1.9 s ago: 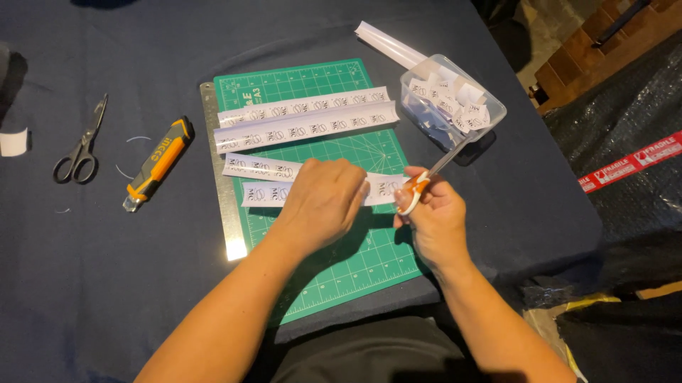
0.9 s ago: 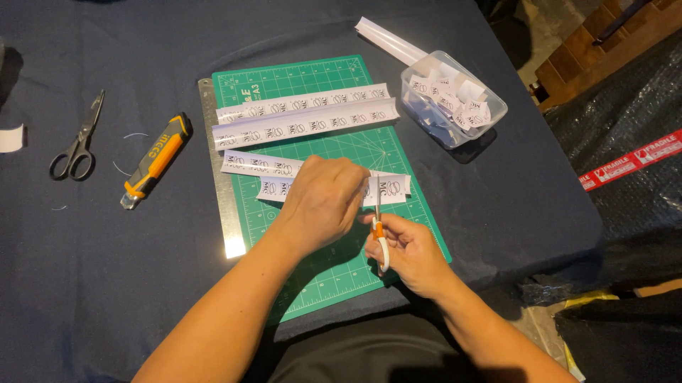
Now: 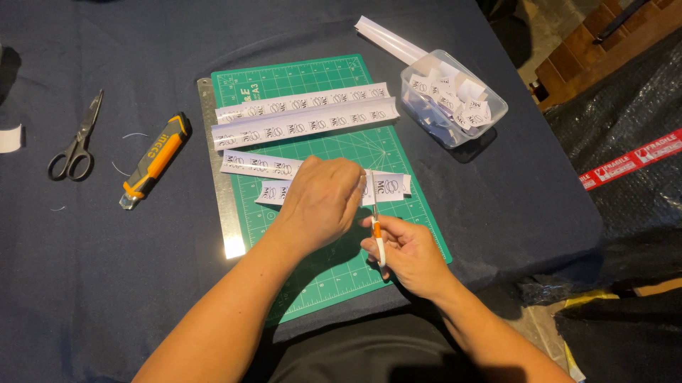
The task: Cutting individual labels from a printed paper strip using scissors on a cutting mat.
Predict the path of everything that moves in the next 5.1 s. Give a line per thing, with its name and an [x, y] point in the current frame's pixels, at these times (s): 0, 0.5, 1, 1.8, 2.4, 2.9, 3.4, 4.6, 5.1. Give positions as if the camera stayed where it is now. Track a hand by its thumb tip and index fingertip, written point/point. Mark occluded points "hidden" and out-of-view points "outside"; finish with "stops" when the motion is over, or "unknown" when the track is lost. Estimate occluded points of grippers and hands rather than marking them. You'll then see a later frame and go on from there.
orange and white scissors: [377, 224] [396, 207] [409, 199] [375, 226] stops
short printed label strip: [331, 189] [320, 193] [330, 190] [335, 194] [338, 193] [337, 193] [323, 196] [363, 188] [366, 187]
right hand: [363, 245]/[362, 224] [374, 221]/[374, 206] [393, 215]/[391, 205] [362, 243]/[358, 221] [363, 244]/[358, 223] [360, 246]/[360, 224] [360, 244]/[360, 227] [362, 243]/[357, 227] [361, 242]/[355, 221]

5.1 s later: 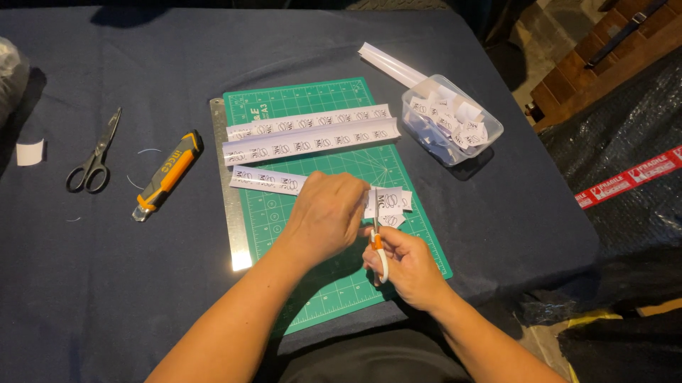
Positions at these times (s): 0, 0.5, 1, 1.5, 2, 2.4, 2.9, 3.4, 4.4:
orange and white scissors: [377, 238] [375, 238] [376, 238] [421, 196] [383, 242] [380, 239] [378, 239] [378, 240] [422, 200]
right hand: [364, 255]/[358, 235] [362, 255]/[360, 238] [363, 254]/[362, 238] [397, 203]/[404, 189] [370, 257]/[367, 237] [367, 254]/[364, 236] [364, 255]/[363, 239] [365, 255]/[365, 241] [402, 210]/[403, 197]

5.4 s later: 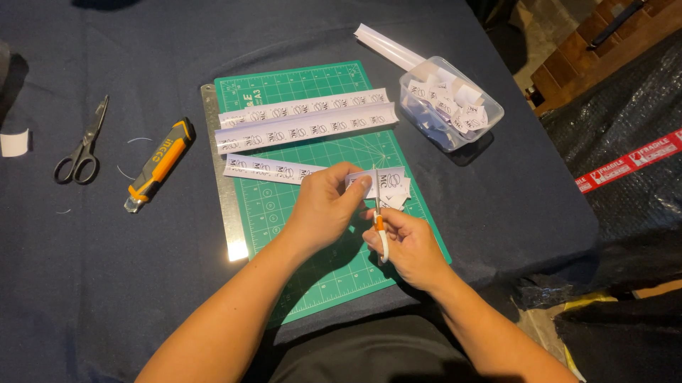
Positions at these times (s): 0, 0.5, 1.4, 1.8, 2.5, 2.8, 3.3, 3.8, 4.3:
orange and white scissors: [379, 220] [378, 220] [447, 203] [454, 204] [452, 208] [452, 208] [456, 208] [453, 206] [450, 205]
bunch of cut paper labels: [395, 198] [395, 198] [395, 198] [413, 187] [399, 190] [396, 147] [473, 95] [454, 104] [454, 104]
left hand: [364, 182]/[371, 188] [365, 183]/[373, 188] [370, 180]/[362, 182] [415, 219]/[403, 176] [385, 185]/[382, 186] [390, 149]/[382, 155] [467, 100]/[459, 92] [377, 217]/[362, 183] [361, 210]/[357, 207]
right hand: [366, 234]/[365, 215] [363, 235]/[364, 221] [430, 212]/[429, 204] [435, 212]/[434, 202] [434, 215]/[434, 204] [436, 216]/[434, 204] [438, 215]/[437, 203] [436, 214]/[434, 202] [432, 211]/[432, 198]

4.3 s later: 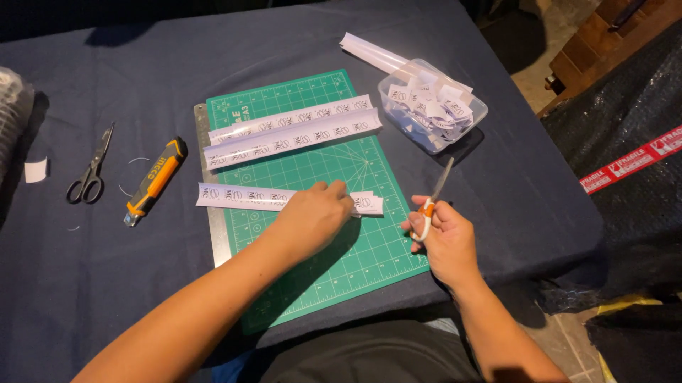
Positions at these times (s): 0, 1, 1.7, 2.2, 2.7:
small cut paper label: [361, 201] [370, 183] [429, 96] hidden hidden
small cut paper label: hidden hidden [360, 204] [360, 204] [378, 173]
left hand: [342, 216]/[338, 212] [353, 214]/[358, 188] [392, 149]/[389, 134] [316, 198]/[317, 181] [369, 172]/[359, 175]

